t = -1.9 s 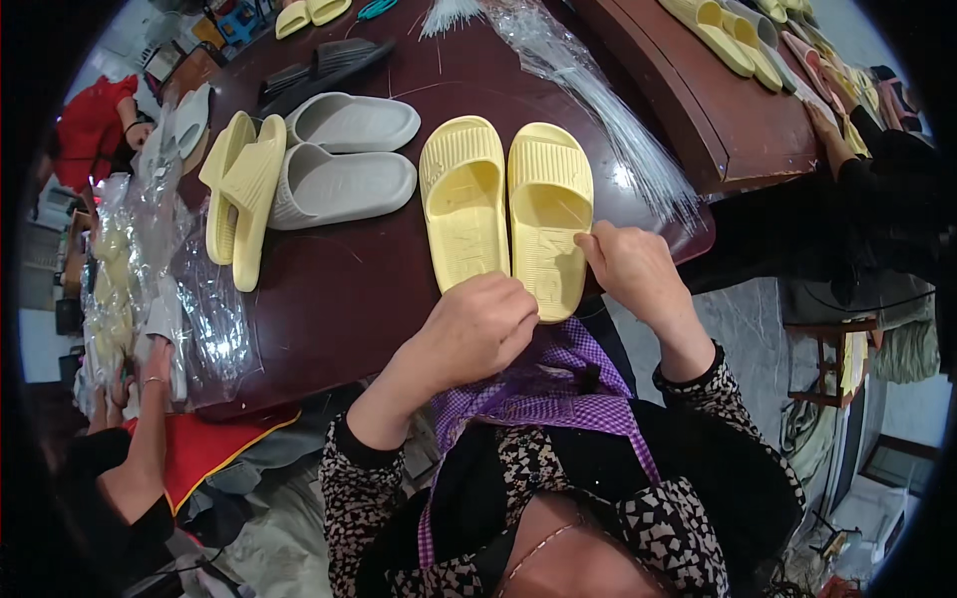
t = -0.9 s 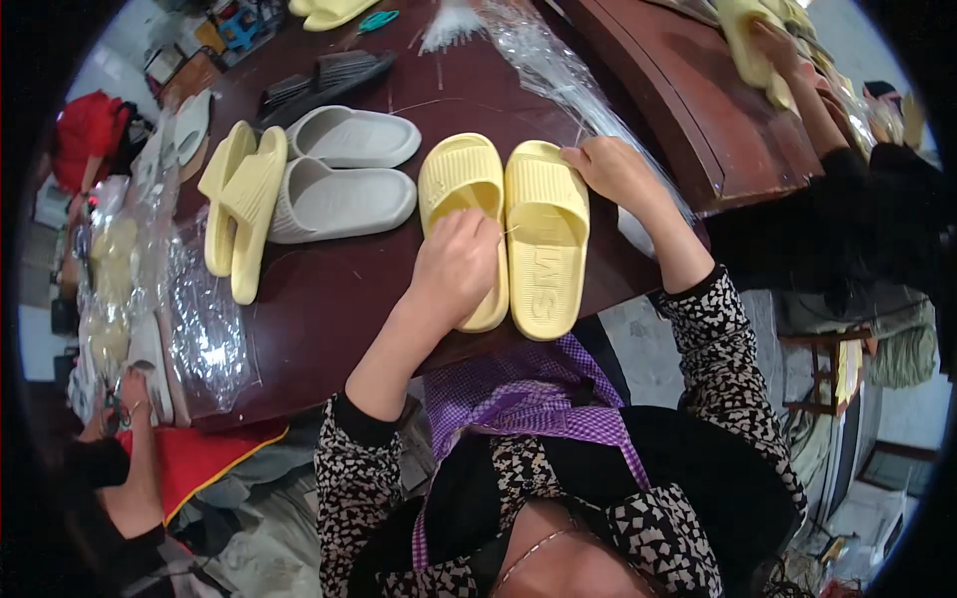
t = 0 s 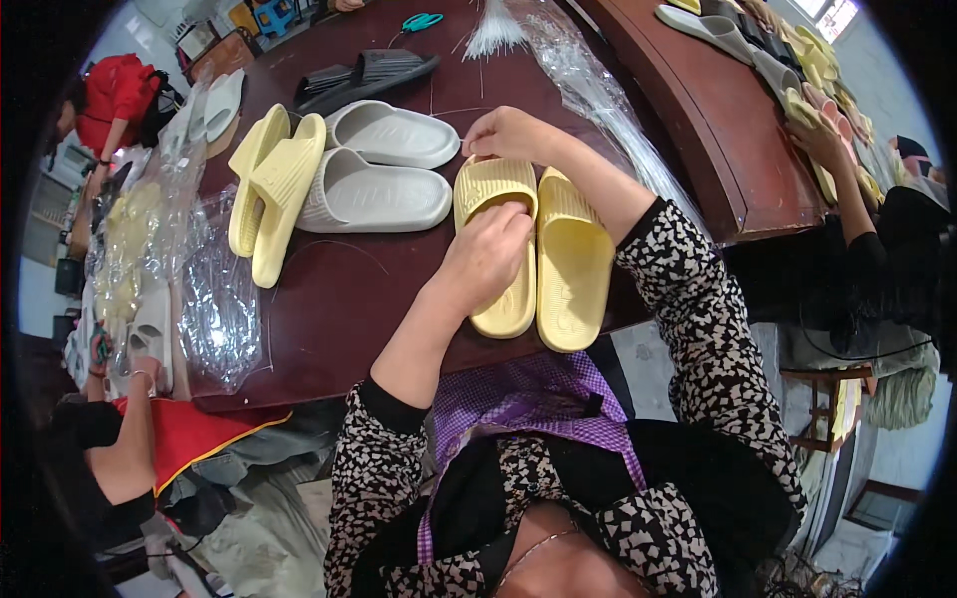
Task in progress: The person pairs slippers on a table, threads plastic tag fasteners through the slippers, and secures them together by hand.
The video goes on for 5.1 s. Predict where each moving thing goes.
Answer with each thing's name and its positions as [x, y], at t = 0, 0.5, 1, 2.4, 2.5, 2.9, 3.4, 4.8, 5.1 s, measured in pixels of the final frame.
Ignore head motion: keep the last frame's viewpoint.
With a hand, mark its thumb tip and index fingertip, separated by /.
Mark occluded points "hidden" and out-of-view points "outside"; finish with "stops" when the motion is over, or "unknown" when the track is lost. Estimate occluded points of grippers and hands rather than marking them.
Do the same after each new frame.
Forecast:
left hand: [524, 237]/[525, 227] [529, 237]/[530, 224] [457, 141]/[456, 126] [453, 145]/[454, 141] [452, 144]/[452, 141] [455, 147]/[452, 145] [462, 154]/[457, 154] [454, 142]/[456, 143] [454, 144]/[457, 144]
right hand: [472, 147]/[468, 151] [459, 153]/[460, 157] [481, 125]/[465, 124] [480, 141]/[481, 139] [480, 145]/[481, 142] [480, 151]/[480, 149] [474, 144]/[472, 142] [479, 146]/[484, 147] unknown

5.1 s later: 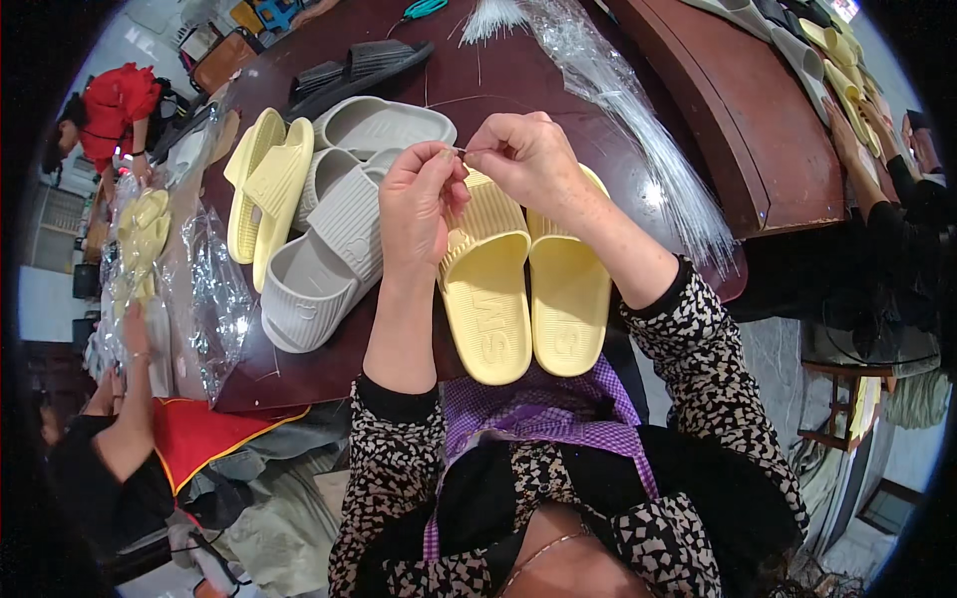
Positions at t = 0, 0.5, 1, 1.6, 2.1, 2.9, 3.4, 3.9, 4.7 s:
yellow slipper: [487, 280] [487, 280] [487, 280] [487, 280] [487, 280] [709, 125] [782, 117] stops
yellow slipper: [570, 280] [570, 280] [570, 280] [570, 280] [566, 260] [742, 71] [827, 138] stops
light gray slipper: [386, 126] [386, 126] [386, 126] [386, 126] [386, 126] [386, 126] [386, 126] [413, 96] [791, 66]
light gray slipper: [335, 175] [335, 175] [335, 175] [335, 175] [335, 175] [335, 175] [335, 175] [434, 158] [730, 58]
light gray slipper: [351, 223] [351, 223] [351, 223] [351, 223] [351, 223] [351, 223] [336, 274] [357, 303] [465, 205]
light gray slipper: [309, 290] [309, 290] [309, 290] [309, 290] [309, 290] [325, 294] [319, 290] [323, 310] [385, 223]
left hand: [444, 150]/[449, 148] [447, 150]/[449, 148] [449, 151]/[451, 151] [461, 158]/[466, 157] [368, 194]/[362, 175] [310, 246]/[302, 239] [304, 261]/[271, 244] [303, 302]/[274, 289] [358, 215]/[337, 198]

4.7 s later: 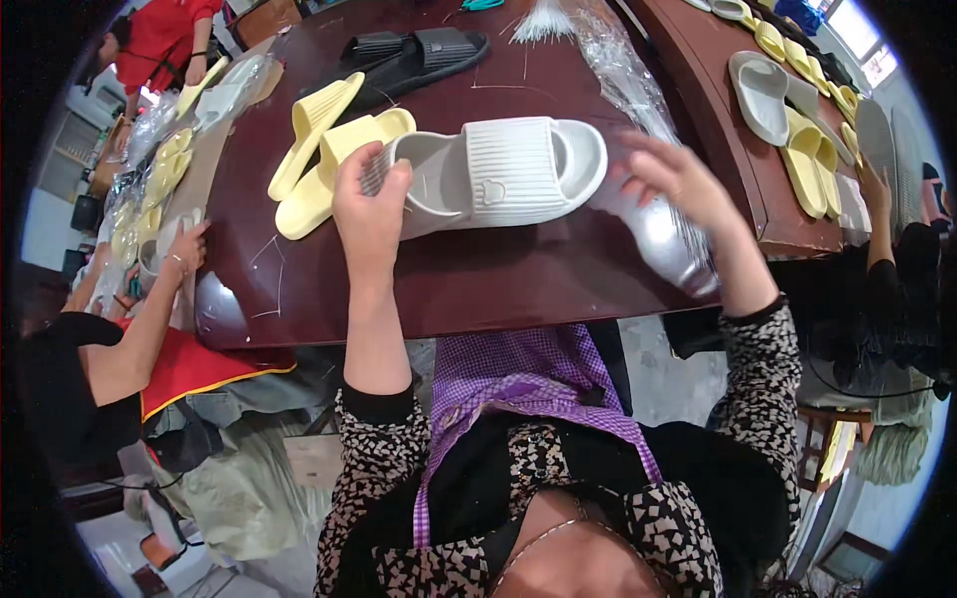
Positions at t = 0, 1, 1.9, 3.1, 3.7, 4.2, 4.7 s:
light gray slipper: [516, 172] [593, 221] [580, 214] stops
light gray slipper: [423, 182] [520, 255] [533, 256] stops
bundle of tag fasteners in clear wrap: [640, 105] [640, 105] [640, 105] [664, 122] [653, 122] [635, 119] [617, 105]
thin plastic tag fastener: hidden hidden hidden [645, 143] [633, 132] [492, 106] [510, 93]
left hand: [403, 166]/[383, 148] [504, 194]/[528, 168] [440, 169]/[477, 121] [635, 153]/[641, 140] [620, 155]/[619, 150] [487, 94]/[488, 91] [535, 124]/[538, 126]
right hand: [635, 156]/[621, 146] [610, 114]/[603, 104] [677, 157]/[676, 150] [645, 159]/[642, 156] [640, 161]/[636, 142] [644, 160]/[638, 137] [629, 109]/[618, 82]

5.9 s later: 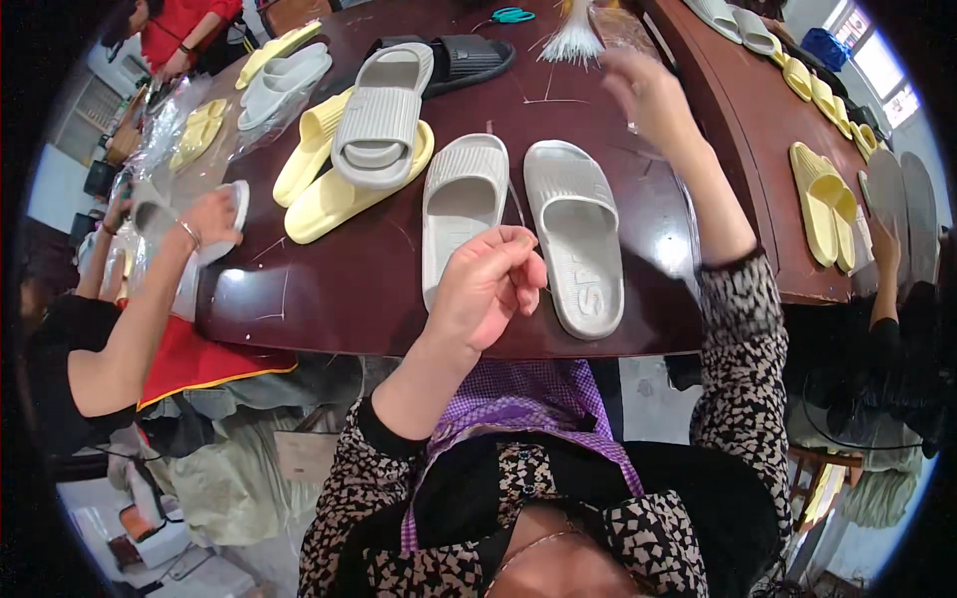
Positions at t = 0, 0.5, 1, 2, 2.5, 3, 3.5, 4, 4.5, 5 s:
bundle of tag fasteners in clear wrap: [655, 112] [713, 116] stops
thin plastic tag fastener: [517, 206] [568, 129] [554, 268] [568, 195] [549, 139] [499, 107] [540, 97] [541, 98] [534, 116] [533, 120]
left hand: [520, 238]/[530, 242] [506, 265]/[512, 260] [479, 288]/[481, 281] [512, 208]/[508, 206] [529, 215]/[527, 212] [548, 221]/[543, 217] [532, 189]/[534, 167] [541, 119]/[545, 114] [519, 115]/[521, 116] [516, 114]/[518, 115]
right hand: [613, 89]/[607, 63] [608, 203]/[599, 188] [595, 247]/[591, 246] [583, 136]/[589, 138] [569, 135]/[572, 131] [515, 116]/[509, 112] [545, 90]/[544, 86] [549, 106]/[549, 102] [552, 123]/[551, 124] [555, 129]/[553, 130]

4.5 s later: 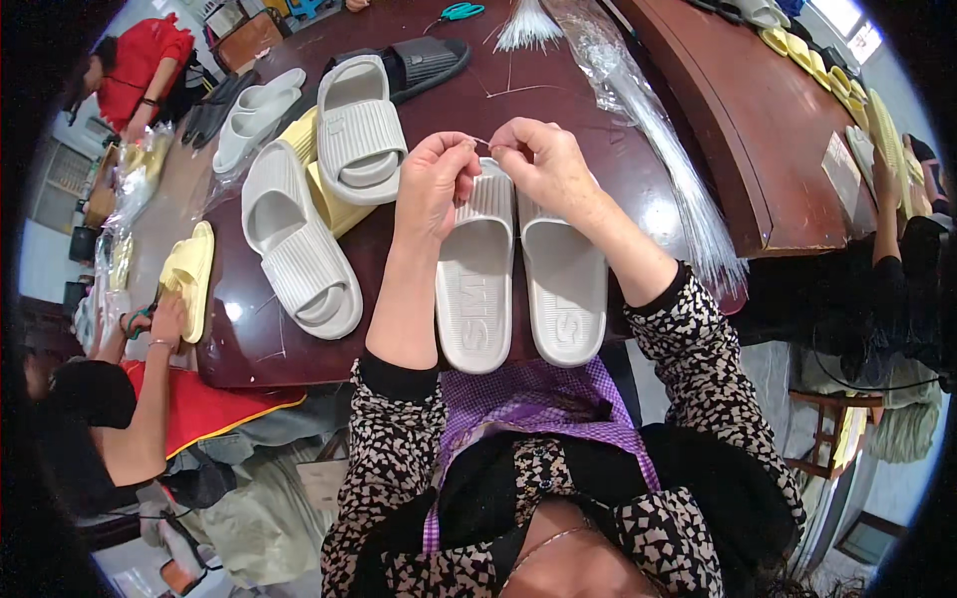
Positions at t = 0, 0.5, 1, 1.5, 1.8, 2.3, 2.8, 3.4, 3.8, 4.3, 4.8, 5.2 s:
light gray slipper: [564, 269] [564, 269] [564, 269] [564, 269] [564, 269] [557, 247] [610, 237] [621, 193] [744, 120] [833, 136] stops
light gray slipper: [476, 269] [476, 269] [476, 269] [476, 269] [476, 269] [476, 269] [533, 250] [553, 212] [690, 122] [786, 115] stops
pair of yellow slippers: [187, 277] [187, 277] [187, 277] [187, 277] [187, 277] [453, 111] [465, 91] [473, 107] [474, 120] [490, 94] [549, 72] [558, 29]
left hand: [469, 143]/[471, 143] [465, 143]/[467, 143] [472, 147]/[473, 148] [477, 158]/[478, 157] [471, 147]/[474, 143] [428, 161]/[399, 125] [434, 117]/[435, 104] [460, 121]/[471, 115] [470, 129]/[482, 125] [485, 150]/[481, 137] [280, 334]/[269, 316] [299, 330]/[291, 316]
right hand: [500, 147]/[500, 147] [505, 151]/[503, 153] [499, 151]/[498, 149] [497, 156]/[497, 156] [503, 143]/[503, 139] [523, 240]/[523, 198] [569, 195]/[568, 173] [633, 173]/[629, 145] [736, 79]/[735, 62] [512, 56]/[518, 31] [553, 42]/[562, 38] [601, 15]/[600, 10]

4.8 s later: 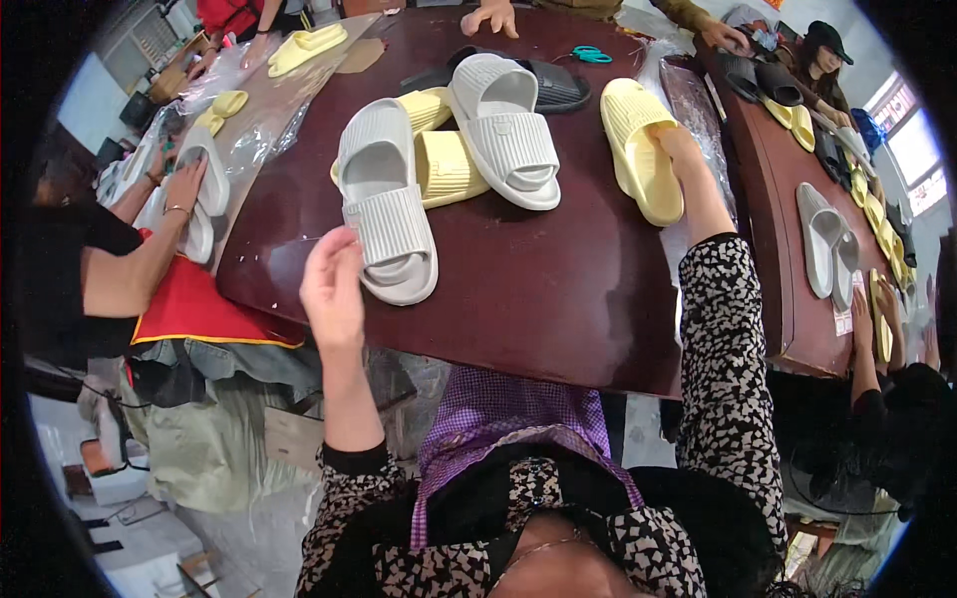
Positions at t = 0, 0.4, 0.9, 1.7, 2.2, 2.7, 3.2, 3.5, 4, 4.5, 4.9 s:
bundle of tag fasteners in clear wrap: [709, 147] [709, 147] [709, 147] [709, 147] [709, 147] [709, 147] [709, 147] [709, 147] [683, 193] [678, 176] [678, 176]
pair of yellow slippers: [643, 149] [662, 121] [809, 203] [785, 177] stops
light gray slipper: [389, 224] [389, 224] [389, 224] [403, 206] [463, 145] [548, 194] [616, 244] stops
light gray slipper: [375, 148] [375, 148] [375, 148] [386, 142] [405, 80] [394, 132] [543, 236] [550, 226] stops
left hand: [352, 250]/[348, 229] [350, 265]/[346, 251] [349, 256]/[338, 243] [360, 164]/[344, 144] [389, 134]/[361, 113] [352, 149]/[340, 126] [512, 213]/[514, 178] [523, 220]/[522, 188] [527, 228]/[530, 198] [606, 214]/[614, 195] [654, 207]/[662, 197]
right hand: [651, 128]/[656, 127] [693, 121]/[692, 117] [812, 200]/[827, 188] [547, 234]/[535, 209] [521, 182]/[510, 171] [631, 187]/[623, 171] [630, 146]/[628, 145] [683, 190]/[685, 184] [677, 216]/[684, 218] [673, 202]/[677, 209] [666, 204]/[664, 216]

